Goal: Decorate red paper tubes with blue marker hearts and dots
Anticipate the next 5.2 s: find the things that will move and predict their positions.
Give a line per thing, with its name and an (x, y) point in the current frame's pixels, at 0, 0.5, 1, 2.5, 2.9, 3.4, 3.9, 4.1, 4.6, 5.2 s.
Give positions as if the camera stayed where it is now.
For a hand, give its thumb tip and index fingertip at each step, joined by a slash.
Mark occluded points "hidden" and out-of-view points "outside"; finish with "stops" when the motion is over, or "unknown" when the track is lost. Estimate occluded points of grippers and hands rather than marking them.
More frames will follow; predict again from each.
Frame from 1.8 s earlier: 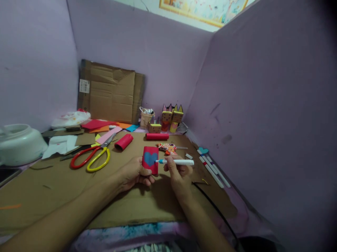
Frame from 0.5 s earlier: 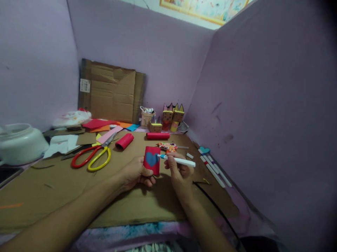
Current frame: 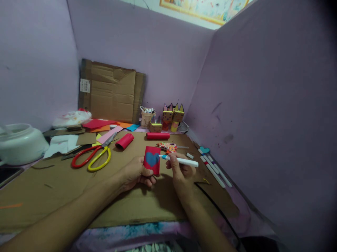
short red tube with blue heart: (153, 160) (153, 160) (153, 160) (149, 156) (147, 151) (147, 152) (150, 154) (148, 155) (148, 151) (158, 153)
white marker with blue tip: (180, 160) (184, 160) (180, 160) (168, 143) (189, 139) (167, 142) (165, 148) (166, 149) (174, 140) (171, 144)
left hand: (156, 174)/(156, 166) (156, 174)/(155, 167) (156, 174)/(155, 166) (148, 170)/(151, 164) (148, 164)/(148, 160) (147, 161)/(153, 154) (149, 163)/(158, 149) (151, 165)/(155, 155) (148, 155)/(152, 155) (150, 152)/(158, 160)
right hand: (171, 156)/(167, 159) (177, 154)/(171, 159) (174, 154)/(169, 159) (157, 143)/(160, 138) (179, 141)/(180, 136) (153, 149)/(162, 138) (151, 152)/(159, 143) (151, 153)/(159, 145) (170, 133)/(167, 136) (168, 140)/(159, 140)

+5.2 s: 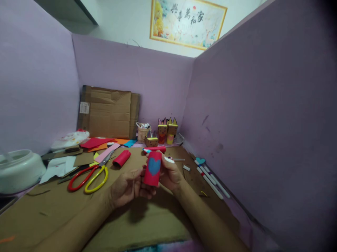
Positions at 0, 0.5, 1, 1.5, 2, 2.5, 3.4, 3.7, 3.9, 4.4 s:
short red tube with blue heart: (153, 169) (144, 162) (149, 161) (147, 163) (147, 163) (146, 163) (155, 146) stops
white marker with blue tip: (165, 158) (160, 158) (170, 155) (180, 152) (184, 152) (153, 153) (168, 138) (161, 155) (161, 158) (159, 163)
long red paper tube: (156, 149) (156, 149) (156, 149) (156, 149) (160, 145) (117, 148) (121, 162) (135, 168) (140, 179) (140, 178)
left hand: (146, 168)/(154, 176) (147, 169)/(143, 165) (150, 168)/(144, 164) (139, 144)/(142, 142) (153, 145)/(152, 145) (123, 154)/(119, 149) (128, 167)/(126, 163) (139, 176)/(138, 169) (147, 181)/(150, 176) (148, 187)/(148, 177)
right hand: (161, 156)/(154, 155) (151, 160)/(158, 155) (161, 153)/(167, 150) (171, 149)/(177, 147) (176, 149)/(181, 146) (142, 161)/(149, 151) (158, 137)/(162, 136) (149, 159)/(155, 153) (150, 162)/(157, 154) (145, 175)/(153, 162)

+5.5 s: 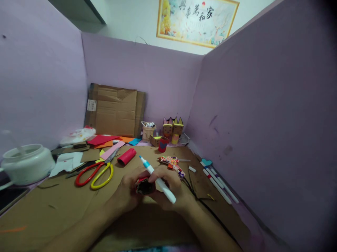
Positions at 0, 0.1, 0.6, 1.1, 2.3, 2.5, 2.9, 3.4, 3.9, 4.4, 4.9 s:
white marker with blue tip: (158, 181) (157, 183) (167, 162) (170, 160) (177, 168) (177, 168) (178, 168) (178, 167) stops
left hand: (148, 188)/(155, 178) (149, 189)/(155, 181) (157, 182)/(155, 182) stops
right hand: (149, 193)/(149, 183) (150, 195)/(147, 188) (153, 166)/(161, 158) (159, 160)/(165, 153) (171, 161)/(168, 166) (171, 162)/(167, 167) (174, 162)/(168, 168) (169, 163)/(168, 167) stops

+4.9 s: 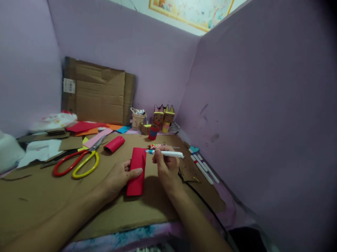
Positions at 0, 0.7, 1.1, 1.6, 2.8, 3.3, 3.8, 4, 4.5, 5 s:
left hand: (146, 170)/(143, 167) (147, 170)/(143, 167) (147, 171)/(143, 167) (140, 164)/(140, 162) (146, 171)/(141, 168) stops

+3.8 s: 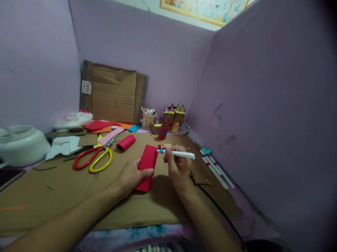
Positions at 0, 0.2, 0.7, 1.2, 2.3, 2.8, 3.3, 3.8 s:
left hand: (157, 171)/(152, 166) (157, 171)/(152, 166) (157, 171)/(152, 167) (157, 170)/(152, 166) (157, 171)/(151, 167) (152, 174)/(150, 164) (153, 176)/(152, 164) (154, 177)/(153, 164)
right hand: (167, 150)/(166, 154) (167, 150)/(166, 154) (166, 150)/(165, 154) (165, 151)/(164, 156) (168, 148)/(168, 153) (175, 145)/(173, 149) (163, 154)/(163, 158) (161, 155)/(162, 160)

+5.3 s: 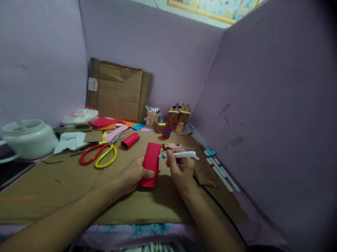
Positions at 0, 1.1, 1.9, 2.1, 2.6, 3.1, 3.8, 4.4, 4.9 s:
white marker with blue tip: (178, 155) (179, 149) (179, 164) (179, 164) (180, 164) (174, 164) (186, 162) (183, 163) (181, 163)
long red paper tube: (150, 165) (157, 160) (153, 157) stops
left hand: (159, 176)/(158, 163) (164, 177)/(160, 170) (162, 174)/(159, 166) (162, 174)/(159, 166) (162, 173)/(158, 166) (159, 162)/(160, 161) (161, 164)/(159, 163) (162, 165)/(159, 164) (162, 166)/(160, 166)
right hand: (167, 152)/(167, 157) (170, 144)/(174, 142) (169, 159)/(167, 164) (169, 160)/(167, 165) (171, 158)/(168, 161) (163, 162)/(166, 155) (179, 156)/(172, 157) (176, 156)/(169, 161) (173, 157)/(168, 161)

